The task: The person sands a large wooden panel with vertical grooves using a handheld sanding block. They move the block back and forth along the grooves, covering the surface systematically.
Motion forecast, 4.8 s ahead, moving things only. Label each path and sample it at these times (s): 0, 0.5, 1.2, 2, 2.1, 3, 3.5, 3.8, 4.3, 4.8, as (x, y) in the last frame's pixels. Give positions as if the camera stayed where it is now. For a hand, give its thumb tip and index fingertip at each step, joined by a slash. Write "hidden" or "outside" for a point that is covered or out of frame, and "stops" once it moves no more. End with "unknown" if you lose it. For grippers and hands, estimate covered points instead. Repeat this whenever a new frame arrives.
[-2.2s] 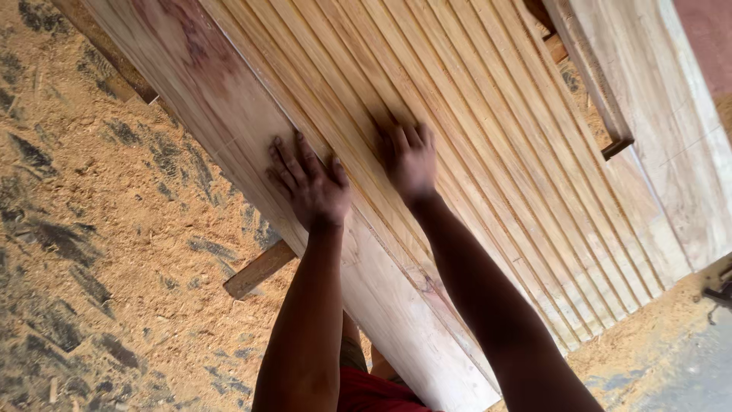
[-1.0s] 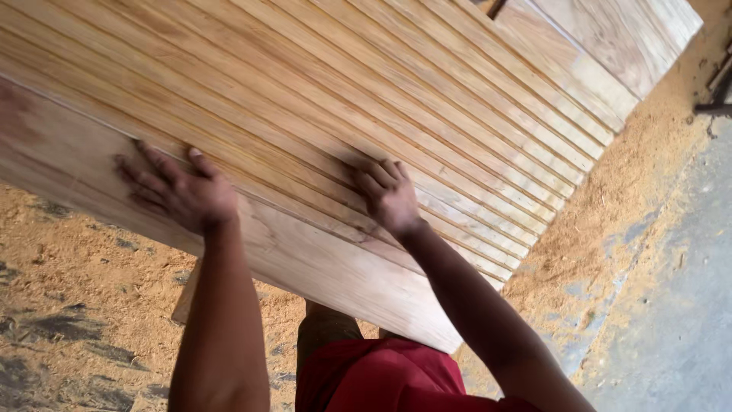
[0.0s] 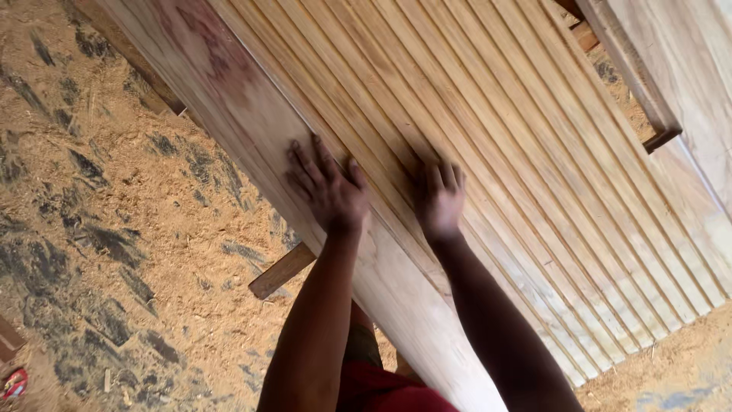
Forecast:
small sanding block: (435, 164) (457, 191) (473, 165) (382, 80) (410, 131) outside (392, 59) (419, 88) (453, 135) (474, 175)
left hand: (349, 149)/(310, 126) (364, 158)/(330, 125) (353, 114)/(315, 81) (351, 137)/(318, 102) (349, 140)/(318, 103) (343, 103)/(302, 68) (348, 109)/(309, 74) (347, 110)/(308, 76) (355, 115)/(317, 77) (362, 110)/(326, 71)
right hand: (418, 168)/(423, 162) (434, 194)/(439, 195) (466, 167)/(464, 166) (375, 95)/(377, 86) (392, 129)/(399, 114) outside (382, 78)/(379, 56) (390, 96)/(391, 87) (433, 145)/(436, 135) (462, 177)/(461, 178)

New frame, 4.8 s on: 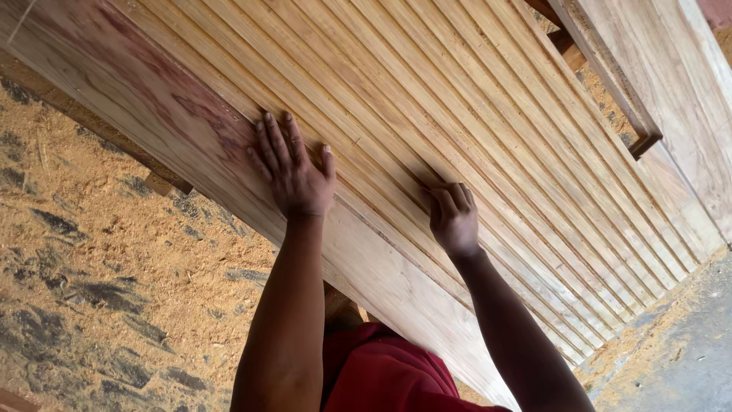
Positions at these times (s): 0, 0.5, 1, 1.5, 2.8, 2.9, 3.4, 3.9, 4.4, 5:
small sanding block: (441, 185) (335, 74) (331, 63) (408, 154) (476, 218) (468, 211) (416, 144) (418, 138) (417, 134) (428, 148)
right hand: (430, 189)/(429, 190) (330, 115)/(331, 97) (339, 109)/(339, 113) (388, 158)/(399, 159) (470, 219)/(470, 220) (467, 213)/(467, 213) (409, 169)/(411, 164) (411, 162)/(412, 154) (407, 156)/(406, 148) (419, 163)/(420, 161)

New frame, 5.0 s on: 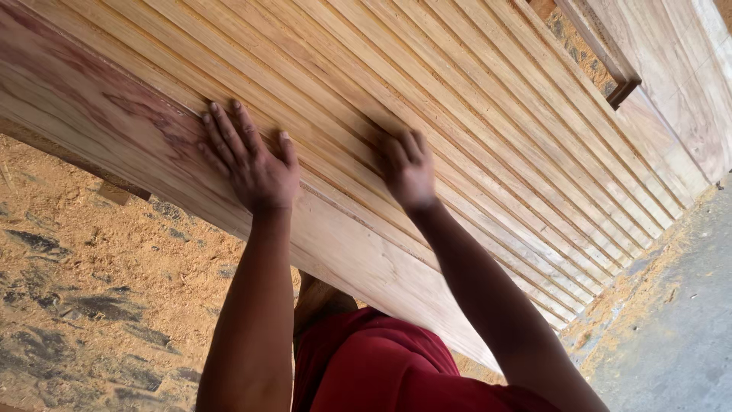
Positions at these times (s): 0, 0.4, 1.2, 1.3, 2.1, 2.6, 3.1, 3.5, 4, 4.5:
small sanding block: (392, 133) (420, 196) (414, 205) (401, 192) (344, 132) (318, 113) (279, 78) (333, 141) (384, 178) (357, 156)
left hand: (281, 131)/(230, 101) (276, 124)/(226, 93) (278, 126)/(228, 95) (275, 126)/(227, 97) (260, 127)/(221, 93) (256, 124)/(219, 92) (259, 130)/(220, 98) stops
right hand: (385, 149)/(385, 147) (420, 202)/(418, 202) (400, 202)/(398, 201) (392, 200)/(391, 199) (345, 151)/(348, 150) (303, 130)/(307, 116) (271, 99)/(272, 83) (315, 138)/(317, 135) (366, 187)/(367, 181) (344, 172)/(345, 162)

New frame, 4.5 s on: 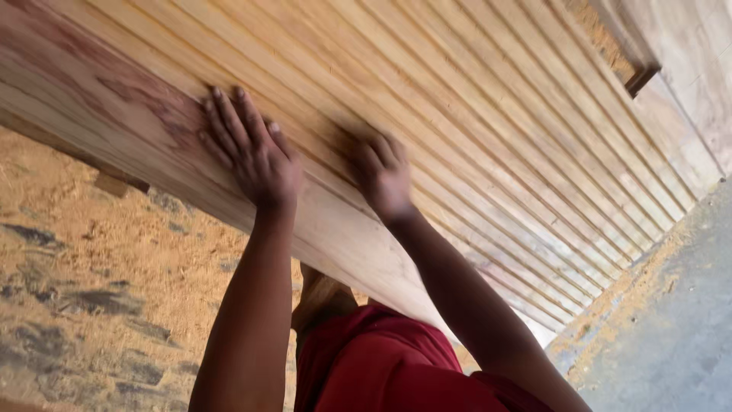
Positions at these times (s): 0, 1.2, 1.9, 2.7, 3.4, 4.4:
small sanding block: (366, 136) (369, 165) (439, 201) (481, 209) (266, 71) (323, 115)
left hand: (264, 111)/(230, 79) (205, 121)/(147, 88) (216, 109)/(168, 78) (219, 103)/(171, 73) (223, 119)/(174, 85) (246, 100)/(200, 64)
right hand: (353, 154)/(354, 143) (360, 185)/(362, 179) (424, 205)/(432, 201) (472, 217)/(474, 215) (279, 108)/(270, 92) (311, 135)/(315, 129)

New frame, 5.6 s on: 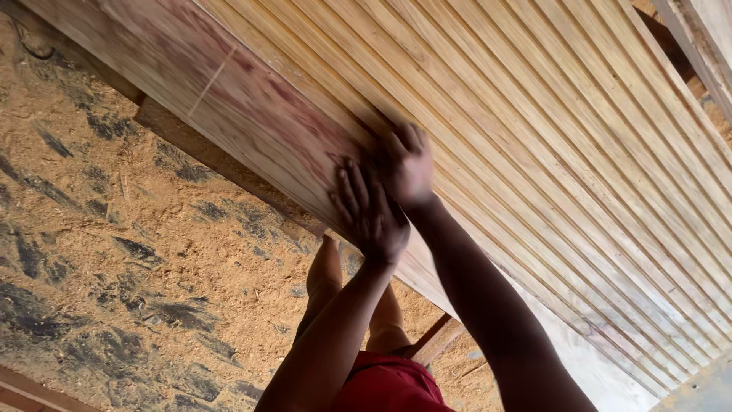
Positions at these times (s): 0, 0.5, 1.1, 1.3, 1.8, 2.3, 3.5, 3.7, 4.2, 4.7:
small sanding block: (397, 129) (438, 178) (429, 167) (357, 82) (448, 181) (515, 236) (534, 233) (517, 202) (443, 108) (539, 206)
left hand: (389, 190)/(366, 161) (353, 146)/(326, 115) (350, 154)/(330, 123) (362, 154)/(335, 125) (357, 161)/(336, 128) (355, 156)/(331, 123) (368, 166)/(348, 134) (395, 171)/(381, 136) (427, 170)/(418, 132) (427, 166)/(418, 128)
right hand: (386, 159)/(390, 143) (424, 185)/(426, 178) (405, 174)/(409, 166) (349, 121)/(355, 105) (432, 195)/(438, 190) (504, 237)/(506, 239) (527, 238)/(529, 242) (508, 212)/(509, 213) (427, 134)/(437, 126) (531, 214)/(532, 217)

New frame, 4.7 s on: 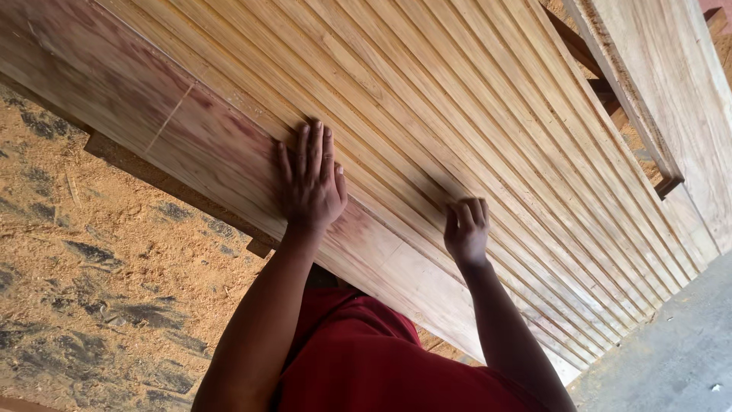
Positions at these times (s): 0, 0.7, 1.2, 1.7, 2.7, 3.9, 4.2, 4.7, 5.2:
small sanding block: (457, 201) (374, 102) (361, 101) (489, 214) (462, 188) (473, 169) (412, 105) (447, 152) (460, 163)
right hand: (451, 210)/(451, 212) (359, 130)/(362, 119) (360, 137)/(365, 117) (482, 216)/(483, 215) (449, 178)/(446, 177) (465, 175)/(466, 176) (406, 127)/(408, 124) (435, 158)/(439, 157) (450, 164)/(450, 165)

